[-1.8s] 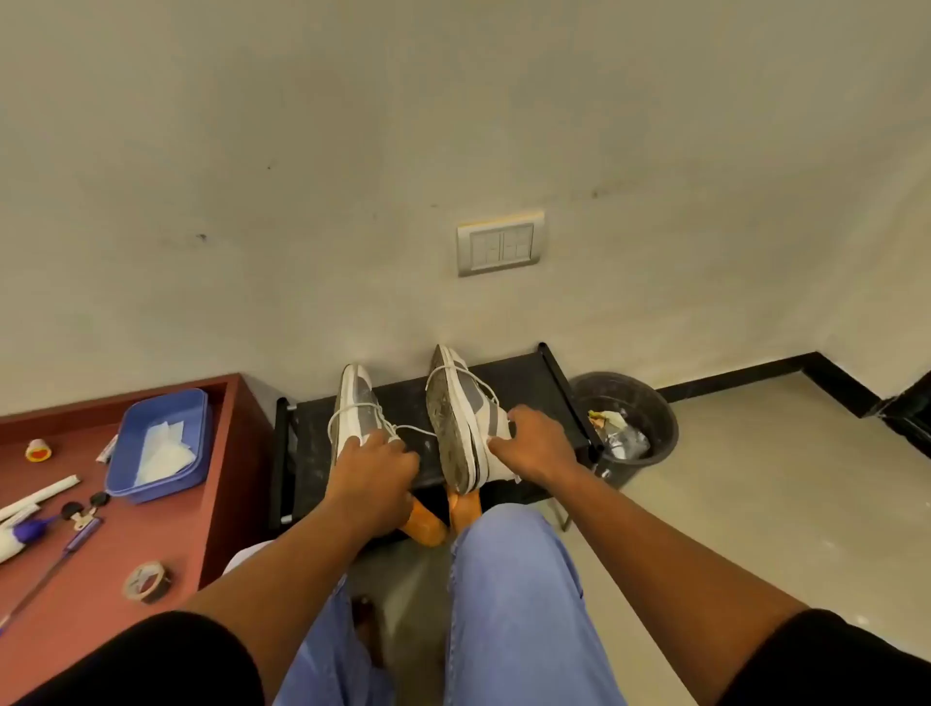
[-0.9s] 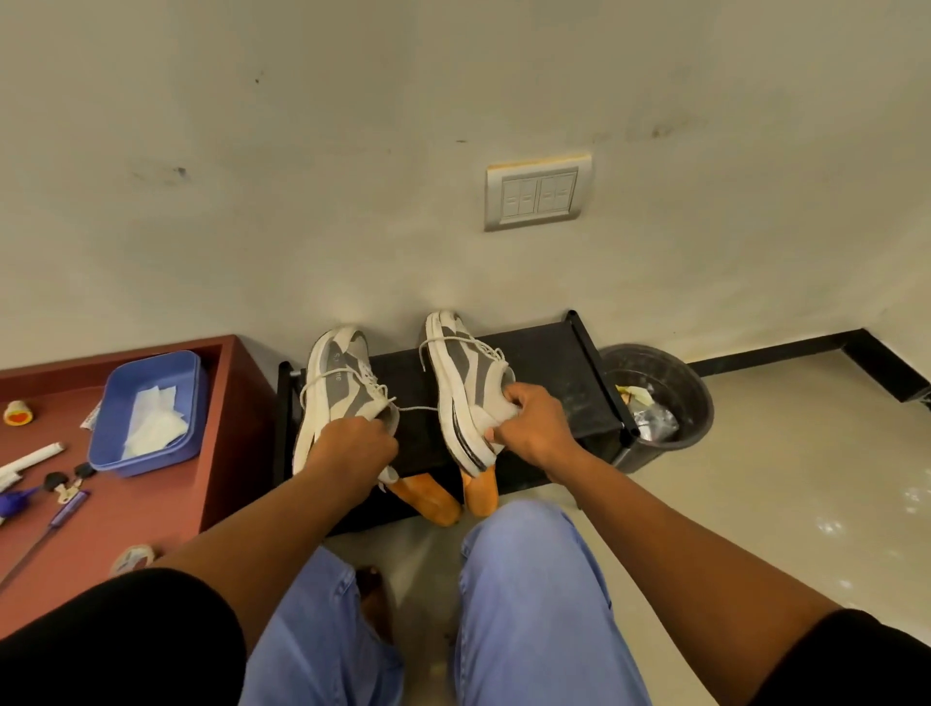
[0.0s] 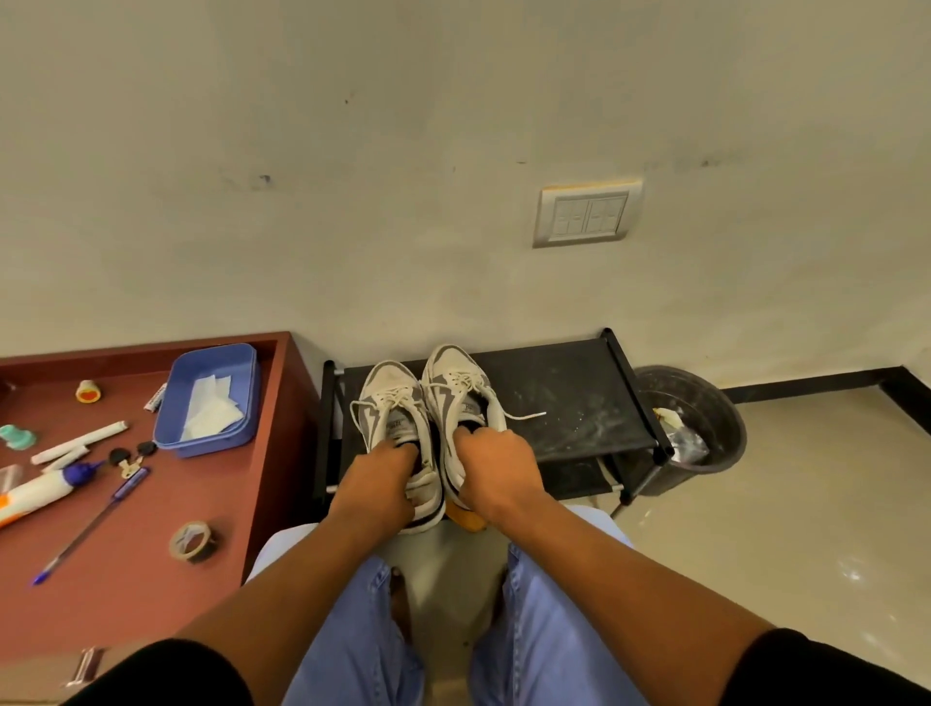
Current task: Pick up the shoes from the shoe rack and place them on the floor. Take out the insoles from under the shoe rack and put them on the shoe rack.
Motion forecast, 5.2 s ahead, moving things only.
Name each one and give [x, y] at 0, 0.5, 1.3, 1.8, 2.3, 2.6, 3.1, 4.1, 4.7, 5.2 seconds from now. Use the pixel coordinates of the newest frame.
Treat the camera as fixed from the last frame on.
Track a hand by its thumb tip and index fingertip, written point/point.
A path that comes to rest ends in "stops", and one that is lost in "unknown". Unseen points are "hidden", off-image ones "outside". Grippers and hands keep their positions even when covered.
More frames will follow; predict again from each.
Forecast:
white and grey sneaker: [397, 437] [394, 432] [348, 393] outside outside outside outside outside hidden hidden
white and grey sneaker: [463, 415] [464, 413] [442, 366] [148, 343] outside outside outside outside outside hidden
left hand: [403, 497]/[405, 478] [428, 499]/[413, 483] [380, 471]/[361, 466] [76, 570]/outside outside outside outside outside [218, 585]/[243, 573] [427, 474]/[426, 480]
right hand: [465, 469]/[466, 439] [464, 483]/[460, 447] [446, 433]/[436, 425] [162, 468]/[122, 443] outside outside outside outside [232, 543]/[247, 532] [475, 458]/[480, 461]

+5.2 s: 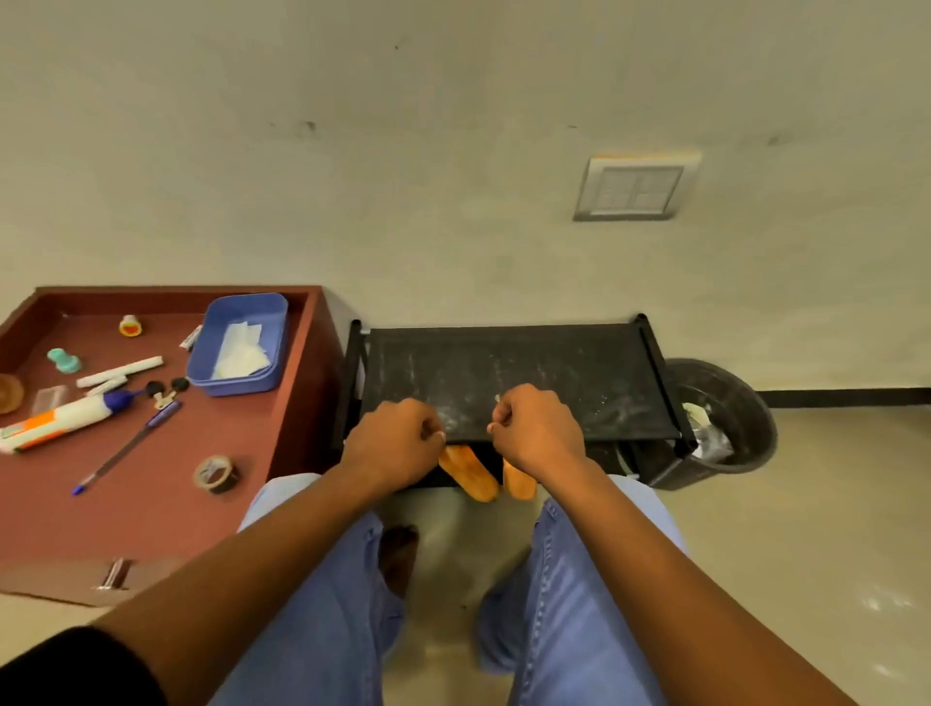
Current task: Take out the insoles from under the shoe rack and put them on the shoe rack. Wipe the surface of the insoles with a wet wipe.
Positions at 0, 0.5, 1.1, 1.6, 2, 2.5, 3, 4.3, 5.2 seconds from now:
orange insole with dark stains: [465, 470] [465, 470] [469, 468] [464, 467] [472, 466] [482, 498] [442, 393] [430, 383] [429, 385]
orange insole: [519, 479] [519, 479] [517, 476] [516, 466] [546, 467] [561, 446] [538, 362] [489, 387] [483, 369]
left hand: [441, 435]/[439, 441] [491, 475]/[482, 490] [481, 478]/[482, 483] [476, 480]/[470, 480] [474, 478]/[451, 464] [469, 479]/[473, 483] [405, 409]/[414, 373] [427, 435]/[420, 427] [355, 346]/[361, 345]
right hand: [491, 426]/[496, 429] [531, 484]/[542, 486] [517, 454]/[531, 459] [522, 464]/[528, 458] [557, 464]/[571, 464] [584, 423]/[579, 428] [559, 359]/[563, 323] [503, 403]/[516, 394] [429, 385]/[430, 366]

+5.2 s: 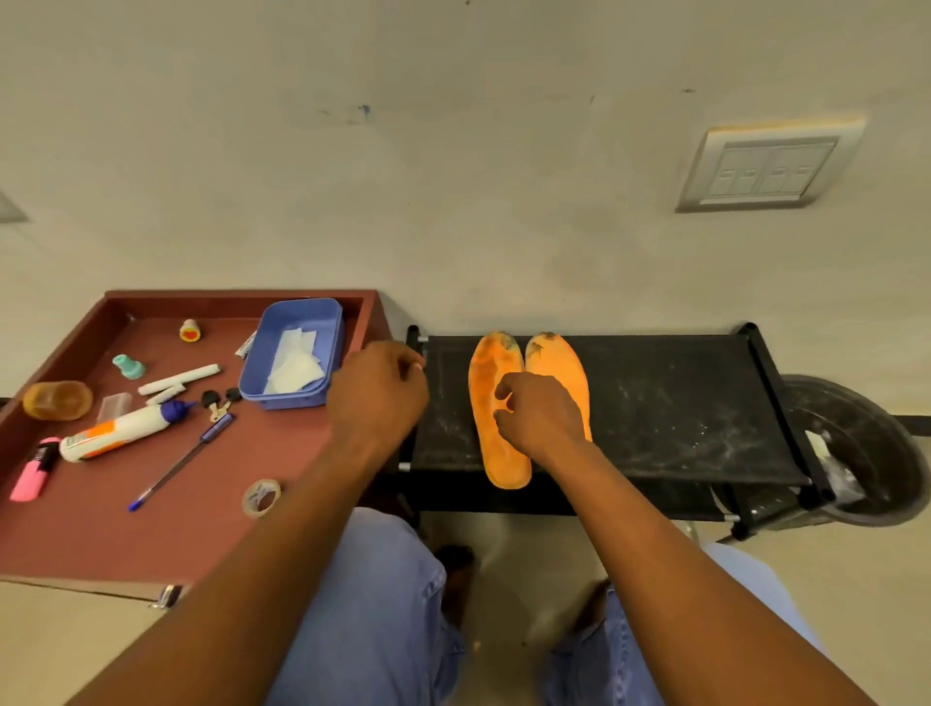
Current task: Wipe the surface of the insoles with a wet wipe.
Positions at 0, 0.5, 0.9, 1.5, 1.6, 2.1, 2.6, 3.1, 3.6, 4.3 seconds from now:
orange insole with dark stains: [495, 408] [495, 408] [495, 408] [495, 408] [495, 408] [495, 408] [500, 411] [505, 401] [499, 362] [516, 356]
white wet wipe: [295, 370] [315, 363] [315, 365] [387, 298] [424, 306] [510, 339] [538, 345] [542, 350] [528, 339] [528, 335]
left hand: [416, 365]/[422, 364] [309, 370]/[320, 362] [308, 365]/[314, 370] [365, 284]/[370, 276] [402, 293]/[405, 282] [487, 332]/[494, 327] [506, 422]/[463, 399] [490, 380]/[481, 380] [484, 339]/[479, 326] [496, 309]/[511, 314]
right hand: [497, 408]/[497, 386] [459, 407]/[462, 388] [463, 409]/[465, 388] [455, 364]/[454, 355] [471, 334]/[465, 331] [520, 336]/[522, 332] [549, 351]/[549, 345] [555, 354]/[560, 330] [539, 330]/[541, 324] [538, 316]/[538, 309]

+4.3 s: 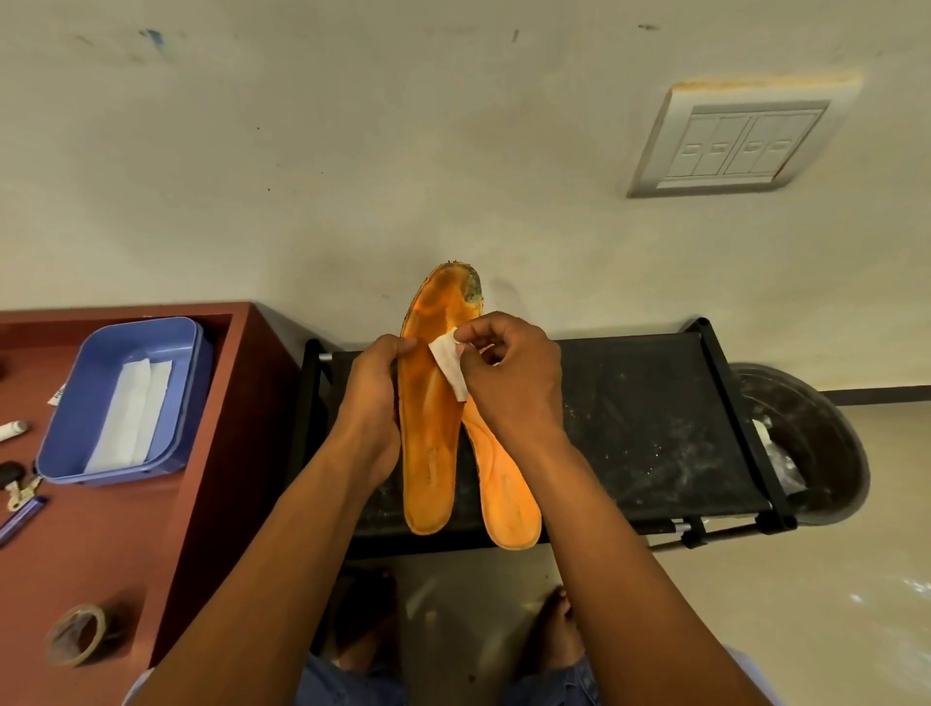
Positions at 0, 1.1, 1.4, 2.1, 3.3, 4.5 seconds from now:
orange insole with dark stains: [433, 396] [432, 422] [441, 427] [432, 410] [429, 405] [428, 394]
white wet wipe: [449, 362] [448, 368] [478, 355] [460, 365] [445, 378] [427, 348]
left hand: [404, 334]/[426, 335] [420, 332]/[456, 350] [432, 329]/[460, 353] [405, 323]/[438, 337] [392, 327]/[420, 330] [393, 319]/[431, 326]
right hand: [459, 339]/[459, 330] [445, 338]/[445, 330] [480, 326]/[478, 321] [462, 337]/[461, 331] [440, 349]/[440, 343] [433, 347]/[430, 344]

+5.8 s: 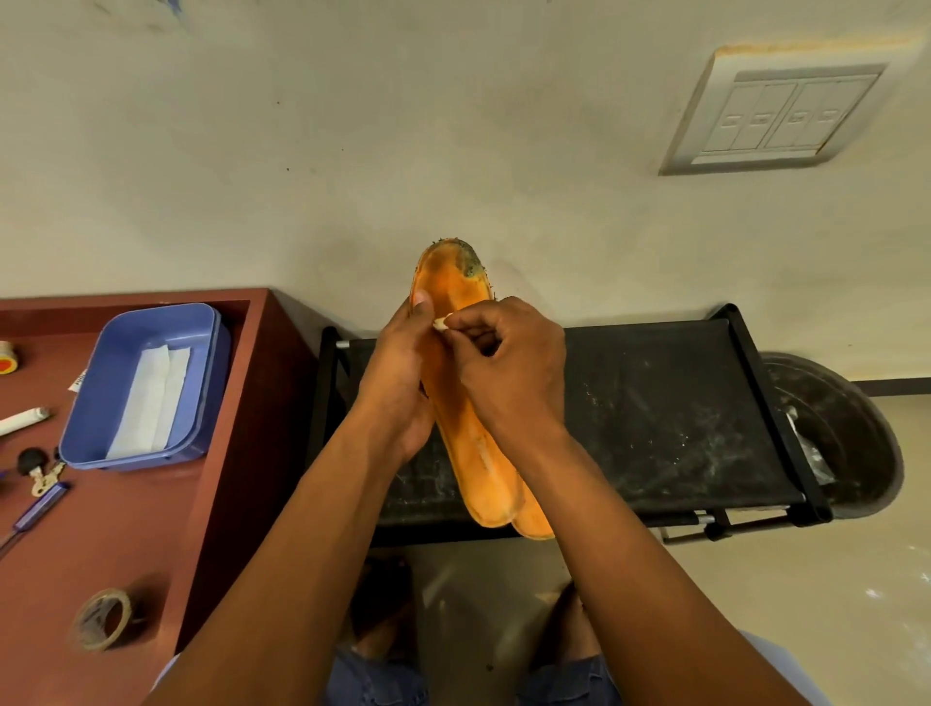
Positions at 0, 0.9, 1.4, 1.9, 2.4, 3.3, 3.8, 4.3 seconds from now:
orange insole with dark stains: [455, 383] [486, 403] [473, 413] [466, 398] [458, 396] [452, 391] [452, 385] [426, 367]
white wet wipe: [441, 325] [498, 314] [504, 317] [483, 324] [470, 327] [452, 351] [460, 325] [451, 376]
left hand: [426, 296]/[462, 298] [473, 306]/[502, 304] [472, 309]/[496, 307] [432, 303]/[456, 300] [425, 299]/[454, 299] [410, 299]/[443, 299] [408, 299]/[435, 304] [378, 294]/[400, 302]
right hand: [451, 323]/[448, 314] [504, 292]/[506, 283] [509, 291]/[510, 280] [487, 313]/[484, 310] [475, 322]/[475, 319] [450, 337]/[449, 329] [469, 321]/[467, 316] [435, 353]/[438, 348]

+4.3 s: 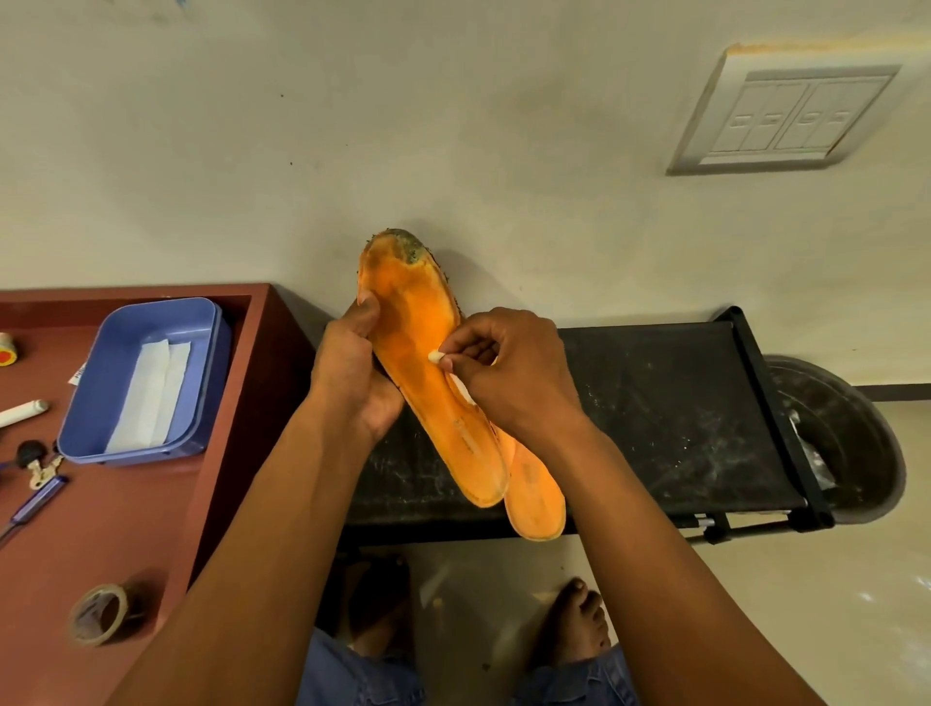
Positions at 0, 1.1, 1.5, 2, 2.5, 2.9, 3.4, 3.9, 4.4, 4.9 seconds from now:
orange insole with dark stains: [428, 367] [430, 381] [429, 376] [441, 355] [451, 388] [420, 370] [413, 365] [454, 381] [436, 385] [454, 387]
white wet wipe: [452, 376] [458, 374] [469, 383] [482, 357] [480, 354] [440, 420] [447, 433] [463, 372] [452, 432] [461, 385]
left hand: [381, 292]/[403, 301] [391, 290]/[415, 291] [385, 292]/[403, 304] [393, 284]/[445, 295] [439, 301]/[488, 326] [395, 309]/[439, 319] [390, 320]/[428, 328] [436, 318]/[488, 332] [420, 324]/[462, 341] [442, 324]/[492, 335]
right hand: [437, 353]/[440, 348] [443, 343]/[447, 342] [445, 348]/[453, 343] [464, 332]/[468, 329] [468, 320]/[473, 318] [409, 397]/[409, 387] [409, 408]/[412, 397] [449, 338]/[452, 335] [421, 412]/[419, 399] [441, 348]/[447, 344]

